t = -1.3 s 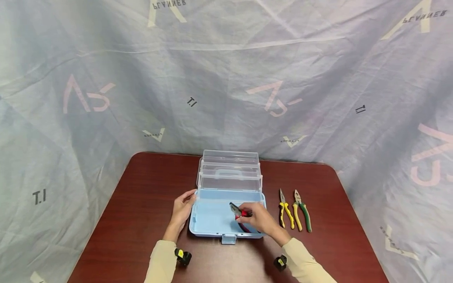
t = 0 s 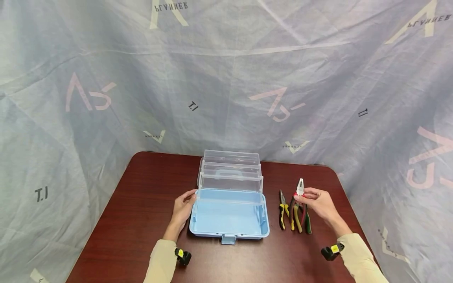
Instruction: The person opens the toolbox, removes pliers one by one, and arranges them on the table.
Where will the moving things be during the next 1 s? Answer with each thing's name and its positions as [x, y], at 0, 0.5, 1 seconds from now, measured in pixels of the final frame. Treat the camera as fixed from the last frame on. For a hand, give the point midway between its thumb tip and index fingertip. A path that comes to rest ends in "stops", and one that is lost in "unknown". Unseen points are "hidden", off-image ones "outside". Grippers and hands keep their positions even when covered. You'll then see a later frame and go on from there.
red-handled pliers: [299, 198] [320, 208] [321, 217]
right hand: [302, 194] [321, 202] [321, 213]

